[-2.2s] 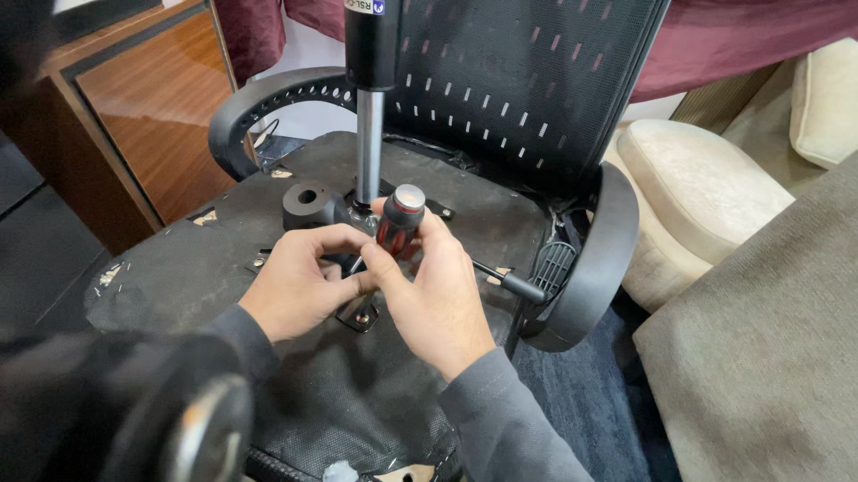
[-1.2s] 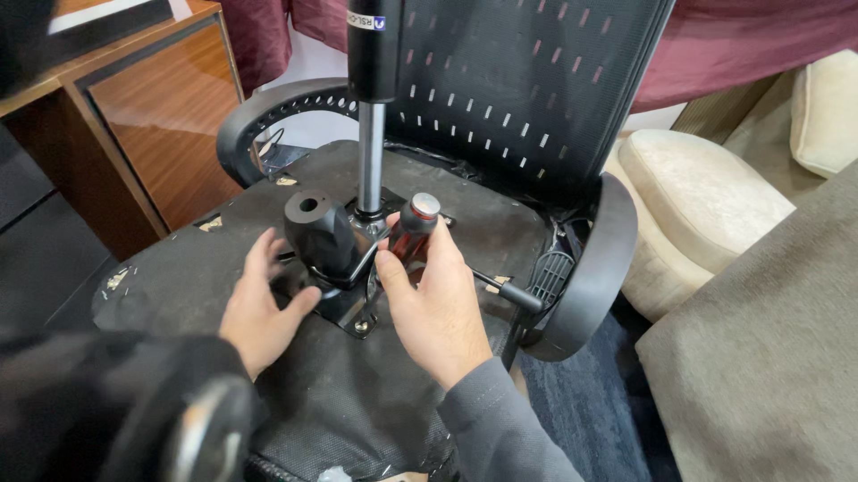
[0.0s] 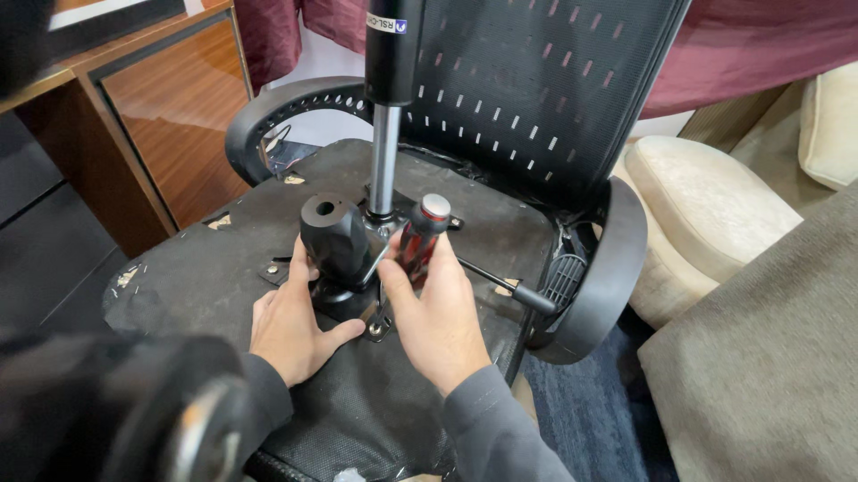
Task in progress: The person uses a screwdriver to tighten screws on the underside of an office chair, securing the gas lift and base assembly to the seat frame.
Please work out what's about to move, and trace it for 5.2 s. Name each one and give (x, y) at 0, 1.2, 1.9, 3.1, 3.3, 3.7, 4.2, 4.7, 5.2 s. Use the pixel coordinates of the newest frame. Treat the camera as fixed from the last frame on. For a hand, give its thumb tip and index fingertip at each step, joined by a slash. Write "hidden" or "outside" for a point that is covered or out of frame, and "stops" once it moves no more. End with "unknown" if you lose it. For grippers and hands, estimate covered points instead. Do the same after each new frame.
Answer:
red and black screwdriver: (417, 249) (450, 256) (447, 252) (447, 252) (456, 251) (453, 254) (450, 258) (448, 252) (439, 243)
right hand: (385, 267)/(399, 242) (413, 264)/(433, 249) (419, 261)/(430, 252) (417, 264)/(436, 243) (433, 261)/(448, 234) (430, 266)/(447, 233) (412, 271)/(435, 254) (419, 263)/(444, 243) (417, 260)/(435, 221)

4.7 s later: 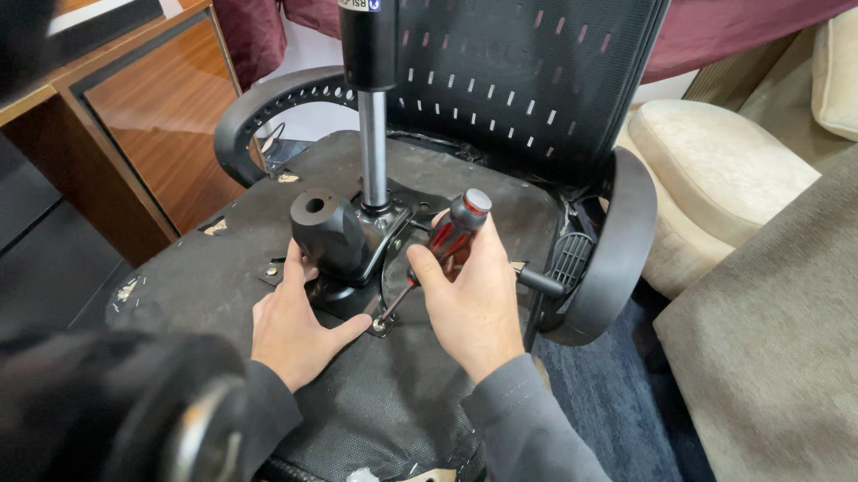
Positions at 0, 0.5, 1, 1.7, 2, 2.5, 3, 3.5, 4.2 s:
right hand: (415, 255)/(440, 232) (412, 253)/(428, 209) (399, 251)/(419, 228) (412, 249)/(425, 223) (423, 248)/(434, 205) (404, 248)/(432, 218) (412, 245)/(447, 221) (405, 249)/(425, 236) (424, 245)/(450, 204)

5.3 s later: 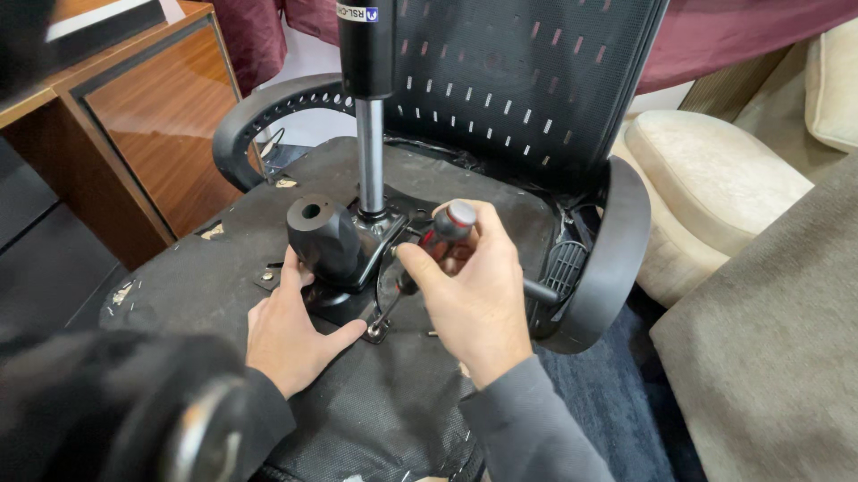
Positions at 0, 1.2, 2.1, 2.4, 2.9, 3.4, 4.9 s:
red and black screwdriver: (434, 248) (436, 250) (460, 263) (459, 261) (461, 262) (457, 259) (432, 256)
left hand: (360, 326)/(287, 238) (310, 254)/(288, 215) (429, 306)/(425, 276) (427, 308)/(425, 276) (430, 314)/(422, 279) (429, 309)/(425, 277) (359, 335)/(367, 313)
right hand: (406, 252)/(434, 225) (412, 273)/(426, 240) (425, 268)/(451, 250) (431, 264)/(453, 222) (437, 260)/(466, 245) (429, 259)/(464, 242) (404, 269)/(437, 247)

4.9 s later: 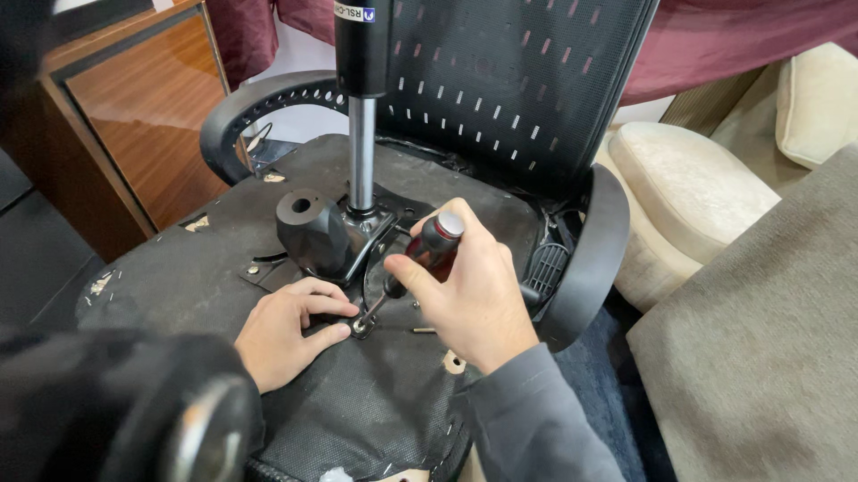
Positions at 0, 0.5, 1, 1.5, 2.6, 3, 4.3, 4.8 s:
red and black screwdriver: (422, 254) (432, 273) (434, 293) (438, 277) (446, 299) (434, 273) (437, 273) (426, 263)
left hand: (346, 332)/(354, 310) (348, 332)/(355, 312) (348, 332)/(358, 309) (334, 285)/(294, 235) (333, 314)/(282, 223) (312, 291)/(265, 224) (344, 314)/(352, 302) (345, 313)/(353, 302)
right hand: (394, 266)/(427, 246) (402, 265)/(427, 271) (404, 311)/(406, 306) (409, 283)/(414, 286) (425, 327)/(413, 304) (404, 294)/(415, 275) (416, 279)/(435, 245) (412, 280)/(417, 247)

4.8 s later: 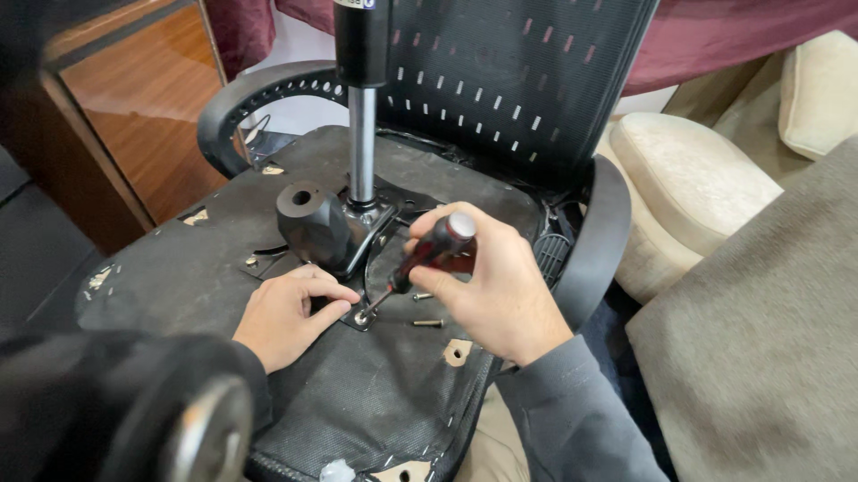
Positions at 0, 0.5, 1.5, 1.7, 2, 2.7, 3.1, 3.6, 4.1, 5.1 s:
red and black screwdriver: (428, 256) (426, 257) (447, 259) (445, 261) (442, 250) (442, 252) (439, 257) stops
right hand: (414, 272)/(418, 239) (414, 278)/(414, 232) (420, 257)/(447, 240) (418, 255)/(446, 233) (418, 253)/(446, 254) (409, 265)/(430, 234) (400, 263)/(408, 264) (401, 285)/(413, 269) (402, 279)/(412, 244) (399, 273)/(421, 257)

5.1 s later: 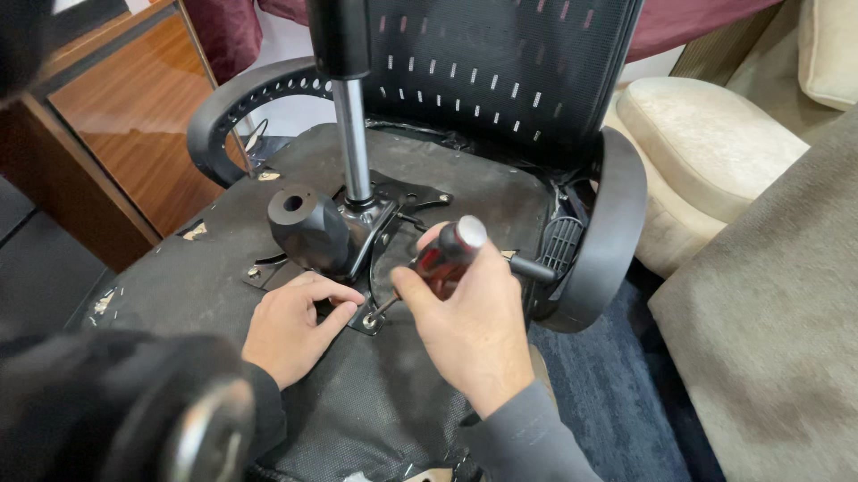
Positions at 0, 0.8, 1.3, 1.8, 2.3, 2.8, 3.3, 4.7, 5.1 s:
red and black screwdriver: (441, 261) (417, 243) (427, 245) (427, 256) (434, 254) (415, 275) (434, 249) (423, 246) (438, 258)
right hand: (402, 277)/(425, 257) (391, 274)/(401, 237) (395, 263)/(398, 235) (384, 262)/(410, 259) (393, 276)/(419, 257) (369, 288)/(391, 281) (405, 270)/(418, 245) (390, 260)/(406, 231) (397, 268)/(413, 260)

